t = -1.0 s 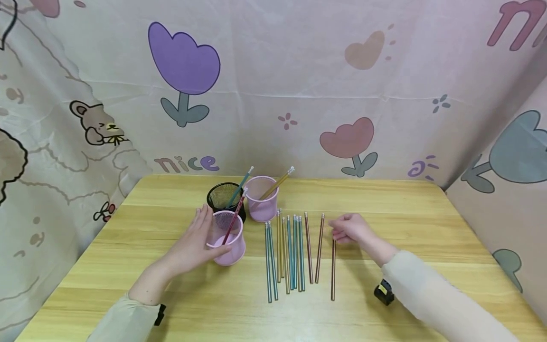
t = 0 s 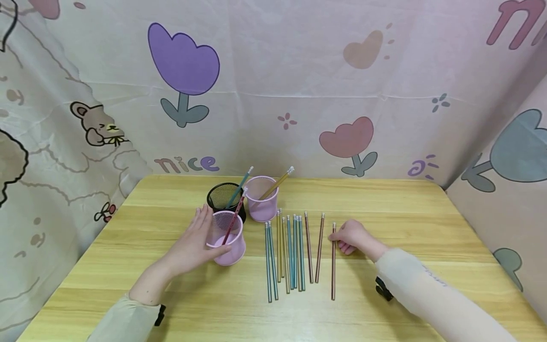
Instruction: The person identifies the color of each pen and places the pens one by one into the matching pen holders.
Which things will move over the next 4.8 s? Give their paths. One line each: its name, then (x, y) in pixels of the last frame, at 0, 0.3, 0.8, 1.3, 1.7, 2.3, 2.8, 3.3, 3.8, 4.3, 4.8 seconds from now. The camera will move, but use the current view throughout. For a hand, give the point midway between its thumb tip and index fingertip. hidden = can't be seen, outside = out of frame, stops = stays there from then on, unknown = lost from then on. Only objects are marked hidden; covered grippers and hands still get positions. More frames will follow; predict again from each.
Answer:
red pencil: (333, 261) (340, 261) (339, 254) (336, 247) (330, 238) (325, 222) (305, 204) (265, 195) (248, 208) (236, 219) (236, 219)
right hand: (329, 243) (330, 244) (331, 236) (331, 229) (330, 219) (329, 203) (313, 189) (270, 182) (249, 194) (243, 213) (305, 214)

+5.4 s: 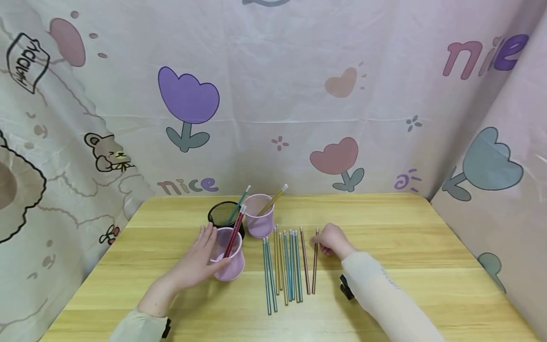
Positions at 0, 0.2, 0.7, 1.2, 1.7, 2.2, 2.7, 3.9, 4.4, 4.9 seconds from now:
red pencil: (315, 261) (315, 260) (318, 256) (317, 242) (313, 230) (294, 217) (269, 208) (247, 222) (237, 232) (236, 232)
right hand: (309, 247) (310, 248) (314, 244) (316, 230) (311, 220) (297, 203) (272, 196) (245, 213) (238, 224) (265, 223)

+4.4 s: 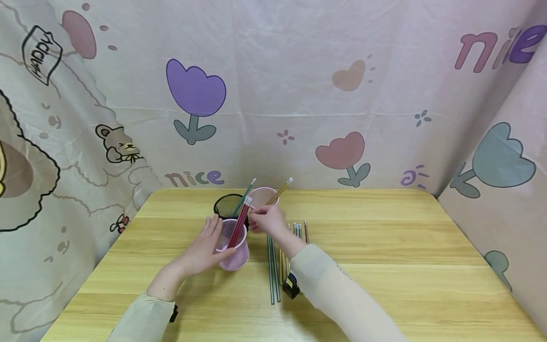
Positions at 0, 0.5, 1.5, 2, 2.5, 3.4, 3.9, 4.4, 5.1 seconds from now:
red pencil: (307, 233) (307, 233) (307, 233) (306, 250) (309, 250) (314, 242) (310, 236) (302, 230) (283, 212)
right hand: (243, 217) (269, 217) (306, 241) (303, 244) (306, 242) (309, 232) (306, 226) (300, 219) (285, 202)

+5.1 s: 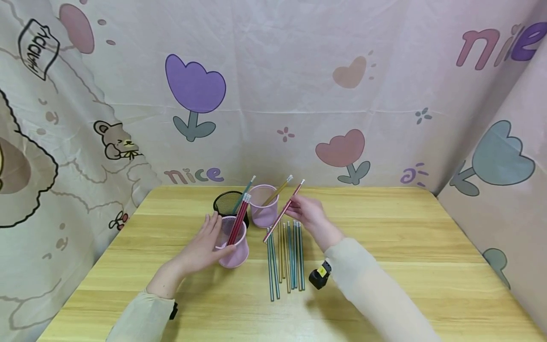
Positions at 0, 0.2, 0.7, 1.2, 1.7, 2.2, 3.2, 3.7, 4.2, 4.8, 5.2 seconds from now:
red pencil: (284, 210) (276, 206) (259, 209) (253, 212) (247, 219) (241, 221) hidden hidden hidden hidden hidden
teal pencil: (303, 256) (303, 256) (303, 256) (303, 256) (303, 256) (303, 256) (303, 256) (304, 256) (307, 253) (307, 249) (306, 244)
right hand: (285, 200) (276, 196) (261, 199) (249, 208) (241, 218) (252, 218) (300, 237) (299, 239) (300, 240) (303, 235) (301, 231)

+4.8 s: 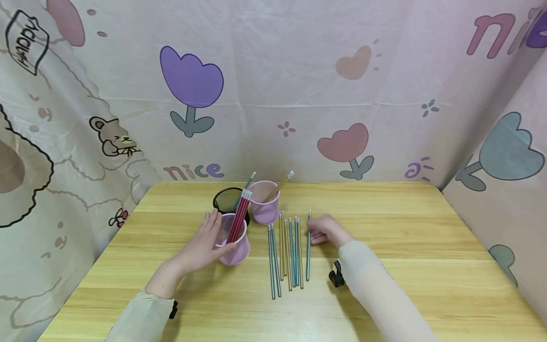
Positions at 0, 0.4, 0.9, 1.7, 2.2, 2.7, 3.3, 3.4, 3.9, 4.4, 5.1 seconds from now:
teal pencil: (309, 246) (308, 242) (303, 227) (290, 188) (273, 177) (263, 180) (253, 186) (252, 187) (245, 191) stops
right hand: (304, 232) (303, 228) (303, 213) (293, 182) (276, 172) (263, 175) (251, 182) (250, 183) (255, 185) (289, 199) (301, 233)

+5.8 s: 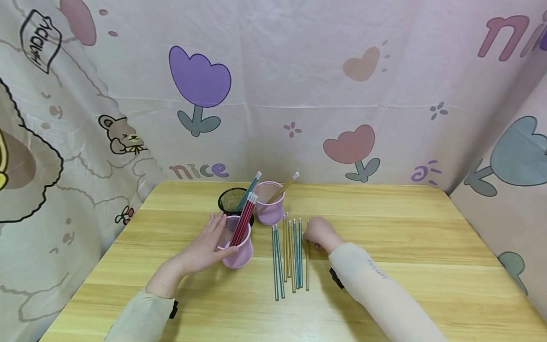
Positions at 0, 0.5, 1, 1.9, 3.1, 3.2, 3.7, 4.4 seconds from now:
gold pencil: (308, 255) (313, 250) (312, 244) (314, 234) (315, 179) (313, 176) (300, 179) (291, 185)
right hand: (302, 242) (307, 236) (307, 231) (311, 221) (320, 174) (319, 171) (307, 171) (292, 181)

